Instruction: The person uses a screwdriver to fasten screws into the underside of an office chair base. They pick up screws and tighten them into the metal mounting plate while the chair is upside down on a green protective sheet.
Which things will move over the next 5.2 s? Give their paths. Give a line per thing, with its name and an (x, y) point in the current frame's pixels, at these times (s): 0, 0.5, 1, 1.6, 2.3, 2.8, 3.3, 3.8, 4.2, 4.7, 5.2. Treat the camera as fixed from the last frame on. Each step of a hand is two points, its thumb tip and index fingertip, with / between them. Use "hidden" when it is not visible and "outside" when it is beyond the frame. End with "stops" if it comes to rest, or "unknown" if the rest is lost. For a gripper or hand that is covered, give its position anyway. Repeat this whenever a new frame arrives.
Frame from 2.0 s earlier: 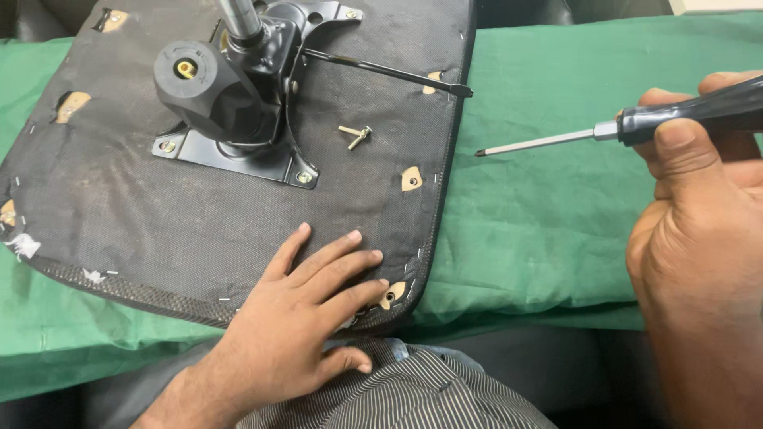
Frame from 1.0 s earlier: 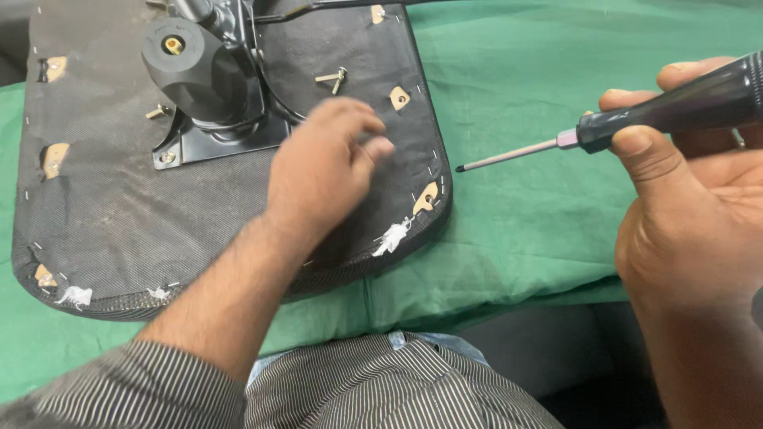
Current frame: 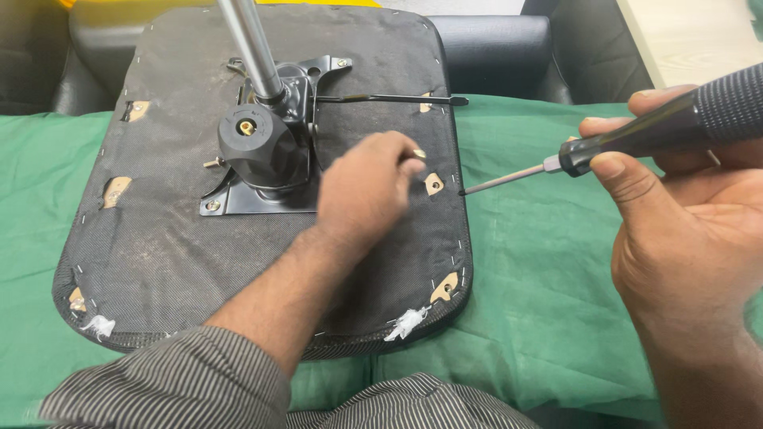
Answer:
black-handled screwdriver: (614, 144) (614, 153) (617, 153) (501, 79) (484, 76) (483, 76) (476, 72) (471, 76) (473, 81) (471, 80) (477, 81)
silver screw: (418, 154) (432, 166) (433, 173) (429, 166) (430, 172) (429, 173) stops
left hand: (415, 165)/(408, 151) (435, 167)/(436, 152) (435, 175)/(435, 160) (433, 181)/(429, 163) (434, 183)/(430, 170) (432, 182)/(430, 170) (436, 182)/(436, 170) (446, 186)/(436, 173) (444, 186)/(429, 179) stops
right hand: (602, 153)/(657, 116) (622, 159)/(669, 123) (621, 161)/(668, 125) (491, 94)/(597, 20) (469, 87)/outside (471, 91)/outside (465, 93)/outside (449, 104)/outside (449, 110)/outside (447, 108)/outside (458, 105)/outside

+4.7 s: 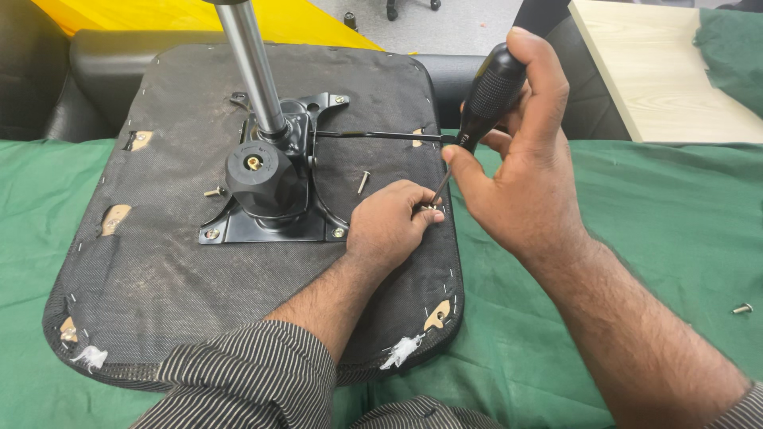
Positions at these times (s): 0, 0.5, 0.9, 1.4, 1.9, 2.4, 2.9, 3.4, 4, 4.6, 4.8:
right hand: (450, 146)/(523, 48) (461, 145)/(537, 49) (451, 151)/(529, 50) (460, 142)/(532, 50) (460, 143)/(535, 49) (466, 144)/(534, 50) (468, 146)/(531, 54) (463, 146)/(533, 52) (459, 144)/(527, 52) (465, 150)/(528, 54) (473, 151)/(530, 56)

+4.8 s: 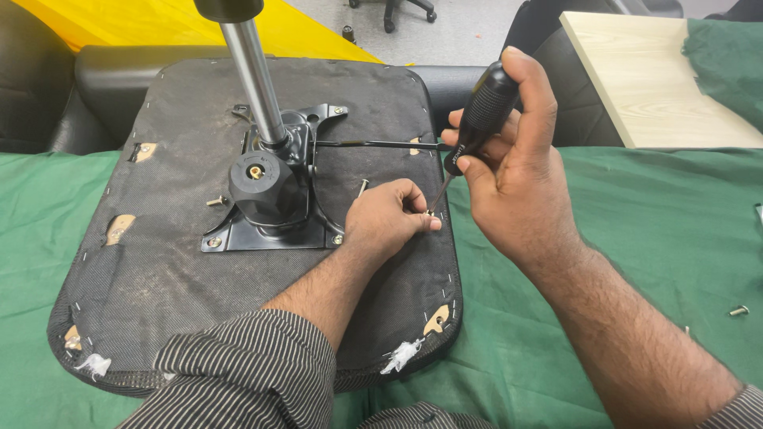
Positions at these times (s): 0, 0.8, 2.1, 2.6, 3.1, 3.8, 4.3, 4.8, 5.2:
black-handled screwdriver: (472, 136) (474, 136) (493, 132) (479, 142) (459, 138) (480, 146) (472, 134) (456, 138) (474, 140)
right hand: (467, 154)/(517, 62) (451, 154)/(520, 62) (443, 191)/(449, 181) (445, 192)/(441, 184) (437, 194)/(435, 181) (443, 195)/(434, 176) (434, 188)/(443, 185) (440, 189)/(436, 177) (435, 194)/(444, 179)

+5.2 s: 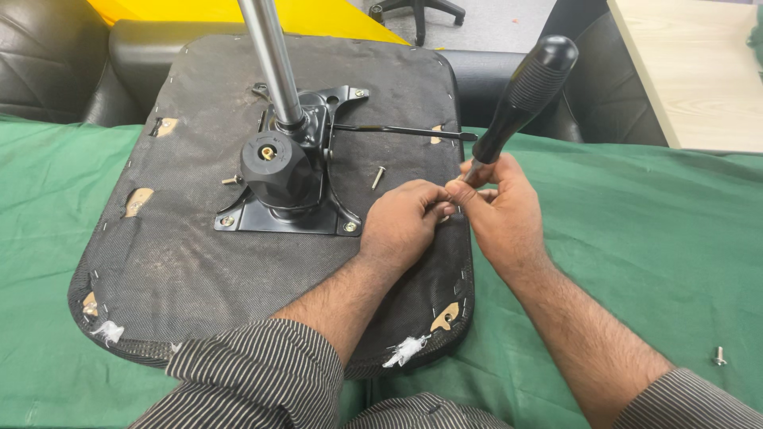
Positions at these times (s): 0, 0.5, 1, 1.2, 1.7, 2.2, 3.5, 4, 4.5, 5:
black-handled screwdriver: (500, 131) (502, 128) (492, 132) (489, 130) (487, 135) (476, 133) (512, 140) (471, 130) (489, 139) (493, 148)
right hand: (455, 186)/(465, 170) (458, 182)/(465, 173) (457, 182)/(462, 174) (449, 185)/(459, 170) (449, 186)/(462, 176) (460, 186)/(448, 169) (465, 188)/(455, 172) (452, 188)/(454, 172) (453, 193)/(464, 182) (453, 196)/(445, 174)

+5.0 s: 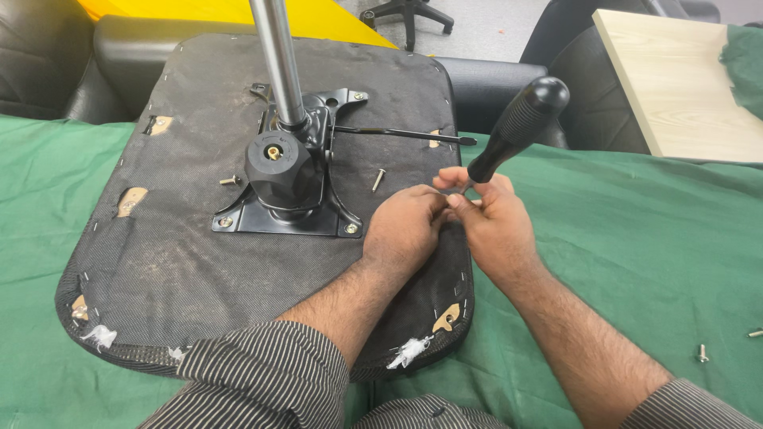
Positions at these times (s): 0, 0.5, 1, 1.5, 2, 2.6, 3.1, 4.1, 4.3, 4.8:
black-handled screwdriver: (495, 153) (487, 139) (493, 143) (497, 141) (495, 141) (490, 141) (486, 139) (485, 150) (488, 149) (499, 145)
right hand: (454, 199)/(446, 178) (453, 194)/(455, 175) (452, 192)/(462, 176) (452, 192)/(461, 184) (461, 194)/(461, 186) (451, 192)/(466, 183) (459, 190)/(459, 176) (446, 195)/(459, 179) (455, 194)/(449, 182) (454, 195)/(454, 171)

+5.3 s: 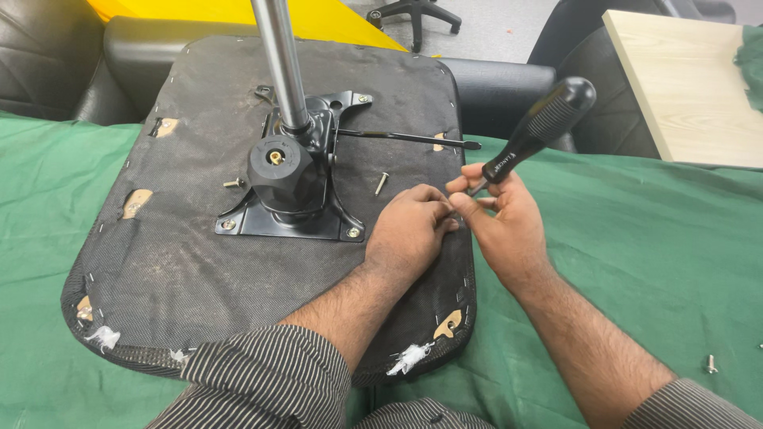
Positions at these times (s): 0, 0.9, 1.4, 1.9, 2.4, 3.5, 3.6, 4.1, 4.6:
black-handled screwdriver: (511, 154) (491, 153) (491, 151) (487, 156) (485, 155) (501, 148) (499, 149) (505, 150) (495, 143)
right hand: (458, 199)/(468, 177) (456, 199)/(464, 189) (458, 197)/(463, 181) (459, 200)/(462, 183) (457, 200)/(456, 180) (458, 197)/(463, 187) (458, 197)/(463, 189) (486, 149)/(583, 71) (492, 152)/(528, 58)

